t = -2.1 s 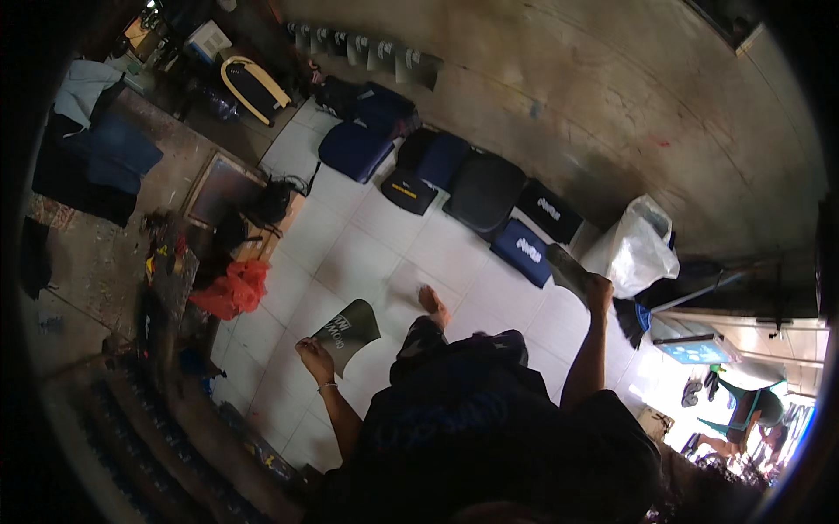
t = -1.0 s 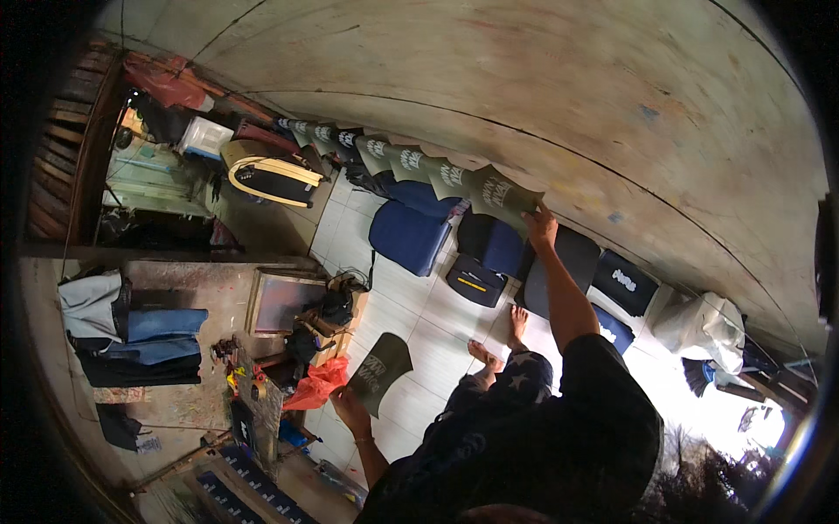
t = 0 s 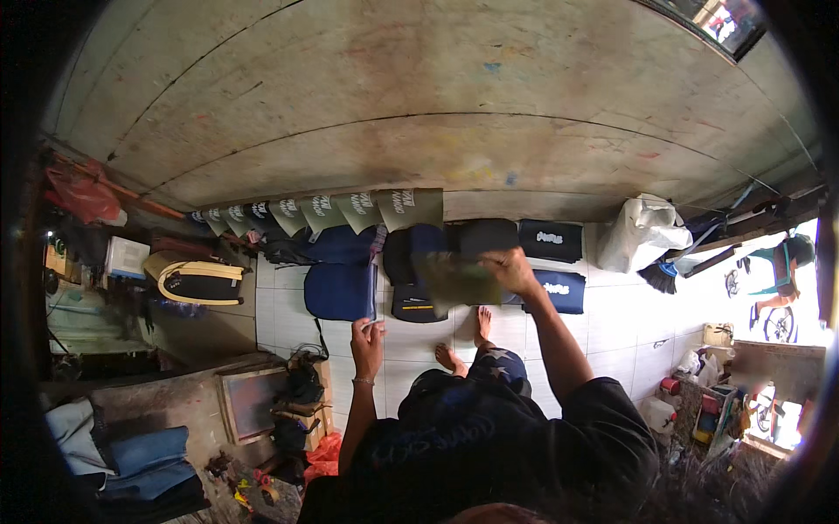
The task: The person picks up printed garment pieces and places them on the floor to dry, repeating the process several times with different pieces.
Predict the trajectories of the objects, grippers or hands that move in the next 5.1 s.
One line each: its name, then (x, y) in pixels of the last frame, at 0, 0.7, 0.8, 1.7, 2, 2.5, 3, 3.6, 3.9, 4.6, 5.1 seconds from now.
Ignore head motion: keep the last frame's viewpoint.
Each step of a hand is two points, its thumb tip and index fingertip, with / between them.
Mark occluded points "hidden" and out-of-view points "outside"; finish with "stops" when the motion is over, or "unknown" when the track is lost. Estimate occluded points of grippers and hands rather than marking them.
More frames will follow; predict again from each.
olive printed fabric piece: (459, 278) (448, 209) (448, 209) hidden hidden hidden hidden hidden hidden hidden hidden
black printed fabric piece: hidden hidden hidden hidden hidden hidden hidden outside outside (724, 497) (734, 504)
left hand: (375, 325)/(371, 322) (408, 426)/(408, 426) (408, 420)/(406, 418) (538, 283)/(533, 285) (594, 349)/(589, 348) (623, 389)/(621, 383) (708, 427)/(704, 427) (697, 416)/(694, 415) (705, 439)/(701, 436) (681, 443)/(681, 437) (721, 438)/(719, 437)
right hand: (486, 263)/(483, 256) (479, 211)/(483, 192) (482, 214)/(488, 193) (507, 473)/(508, 472) (494, 452)/(492, 451) (610, 509)/(610, 507) (618, 486)/(616, 485) (665, 489)/(665, 488) (681, 494)/(681, 493) (700, 481)/(697, 482) (720, 495)/(719, 496)

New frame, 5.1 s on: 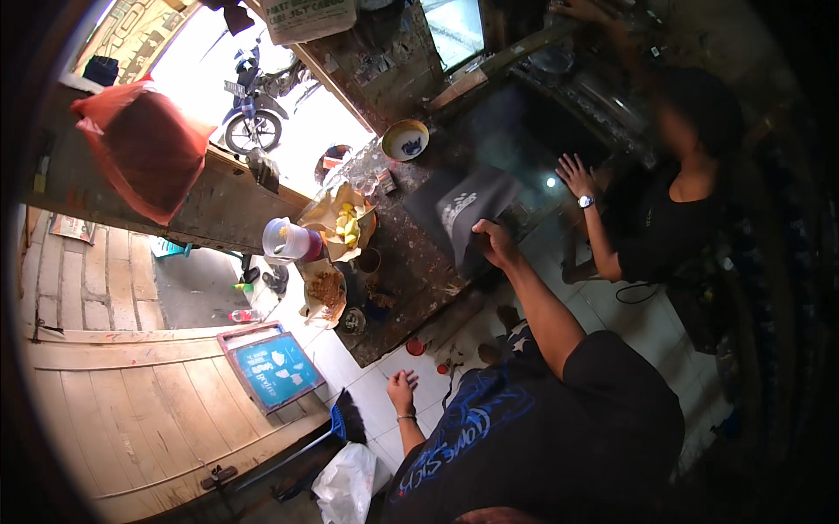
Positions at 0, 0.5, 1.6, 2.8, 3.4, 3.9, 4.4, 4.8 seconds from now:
black printed fabric piece: (465, 212) (424, 334) (389, 412) (395, 422) (394, 416) (408, 361) (420, 278) (418, 305)
black printed fabric piece: hidden hidden hidden hidden hidden (573, 138) (573, 138) (463, 210)
left hand: (402, 372)/(404, 371) (391, 322)/(397, 310) (360, 368)/(354, 352) (363, 375)/(366, 367) (362, 366)/(357, 358) (366, 357)/(362, 350) (375, 388)/(368, 384) (383, 418)/(376, 414)
right hand: (476, 226)/(479, 225) (469, 269)/(467, 268) (433, 341)/(427, 305) (431, 347)/(427, 304) (458, 314)/(466, 287) (488, 282)/(488, 282) (501, 238)/(499, 235) (467, 254)/(468, 251)

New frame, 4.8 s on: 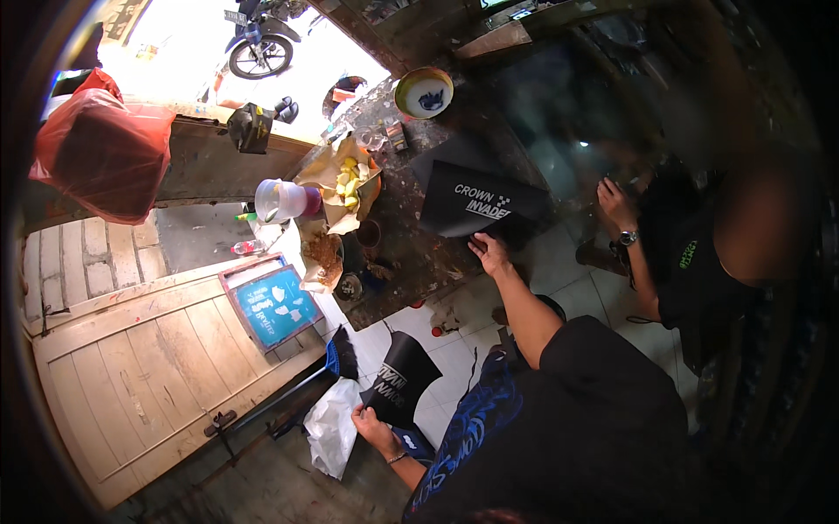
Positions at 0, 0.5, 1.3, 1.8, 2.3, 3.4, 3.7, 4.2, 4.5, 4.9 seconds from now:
black printed fabric piece: (400, 379) (401, 401) (460, 501) (477, 520) outside outside outside outside outside outside
black printed fabric piece: (480, 204) (458, 194) (361, 522) (370, 508) outside outside stops
left hand: (368, 408)/(362, 402) (381, 433)/(375, 430) (467, 523)/(466, 523) outside outside outside outside outside outside outside
right hand: (479, 235)/(481, 231) (486, 182)/(482, 177) (333, 472)/(323, 465) (365, 476)/(360, 475) (371, 504)/(369, 502) (378, 519)/(370, 516) (383, 522)/(373, 520) outside outside outside

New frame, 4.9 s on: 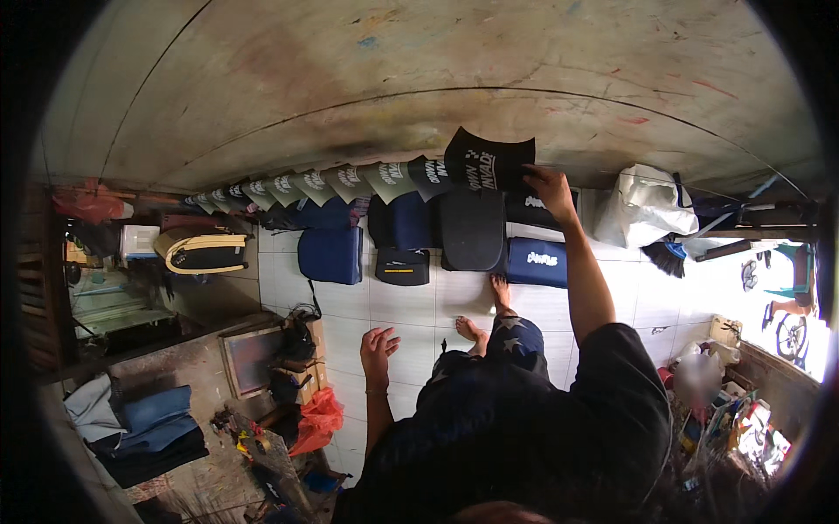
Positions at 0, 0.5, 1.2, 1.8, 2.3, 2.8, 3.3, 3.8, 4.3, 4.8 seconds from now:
black printed fabric piece: (489, 164) (489, 174) (502, 175) hidden hidden hidden hidden hidden hidden hidden
black printed fabric piece: hidden hidden hidden (689, 481) (689, 481) (689, 481) (692, 480) (687, 495) (700, 511) (697, 506)
left hand: (384, 333)/(382, 329) (409, 346)/(408, 344) (431, 276)/(434, 276) (580, 386)/(577, 386) (613, 403)/(610, 398) (685, 459)/(683, 456) (646, 455)/(641, 453) (686, 462)/(683, 458) (714, 490)/(711, 490) (712, 491)/(710, 491)
right hand: (530, 181)/(528, 167) (532, 185)/(543, 163) (539, 420)/(537, 417) (519, 487)/(519, 485) (545, 484)/(545, 482) (614, 509)/(614, 507) (683, 485)/(679, 486) (693, 488)/(696, 485) (692, 520)/(693, 516) (684, 515)/(684, 513)

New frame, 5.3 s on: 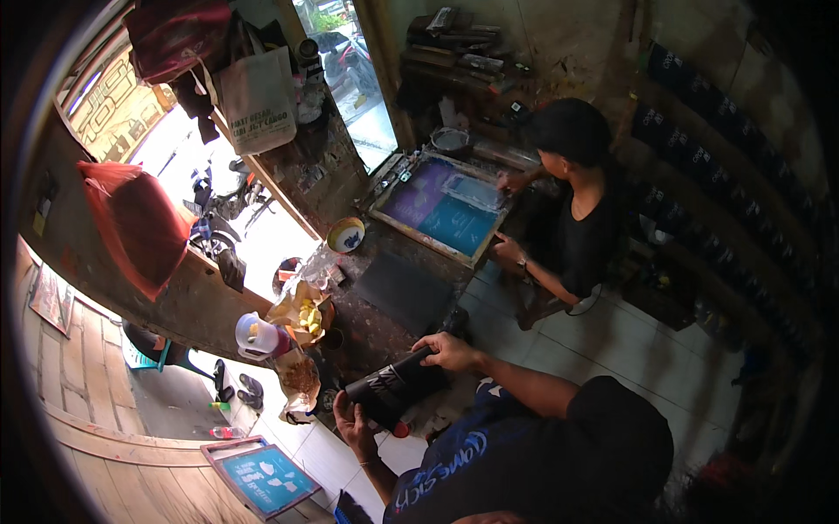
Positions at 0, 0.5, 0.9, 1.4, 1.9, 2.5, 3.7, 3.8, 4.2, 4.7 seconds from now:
black printed fabric piece: (393, 385) (395, 389) (394, 382) (377, 349) (355, 342) (352, 327) (377, 440) (385, 454) (437, 523) outside
black printed fabric piece: hidden hidden hidden hidden hidden (477, 193) (412, 285) (417, 282) (324, 358) (408, 484)
left hand: (357, 404)/(346, 393) (358, 407)/(356, 401) (357, 398)/(352, 390) (344, 359)/(342, 352) (323, 355)/(321, 349) (320, 344)/(317, 338) (355, 463)/(349, 459) (365, 481)/(359, 476) outside outside
right hand: (423, 364)/(413, 352) (424, 366)/(418, 359) (421, 357)/(416, 353) (440, 327)/(439, 319) (479, 338)/(482, 338) (467, 315)/(468, 317) (415, 291)/(417, 292) (413, 281)/(414, 282) (356, 343)/(346, 337) (377, 468)/(366, 463)

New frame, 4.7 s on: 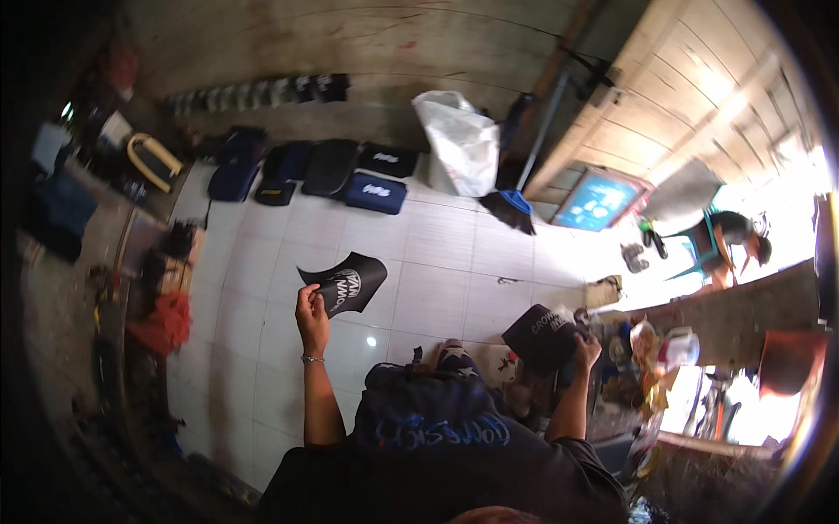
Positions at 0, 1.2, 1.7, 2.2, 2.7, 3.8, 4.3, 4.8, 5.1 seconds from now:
black printed fabric piece: (346, 283) (278, 151) (264, 144) (305, 90) (362, 78) (376, 88) (376, 88) hidden hidden
black printed fabric piece: (543, 335) (353, 61) (354, 82) (350, 85) (350, 85) (350, 85) (350, 85) hidden hidden
left hand: (315, 293)/(315, 286) (257, 148)/(257, 147) (251, 137)/(249, 138) (290, 78)/(289, 77) (330, 80)/(330, 84) (311, 176)/(305, 177) (363, 136)/(361, 137) (447, 237)/(444, 239) (477, 293)/(471, 293)
right hand: (576, 339)/(584, 335) (376, 75)/(378, 72) (370, 87)/(379, 81) (358, 77)/(366, 80) (384, 70)/(385, 70) (411, 103)/(421, 94) (393, 288)/(394, 294) (344, 327)/(340, 327) (393, 418)/(395, 416)

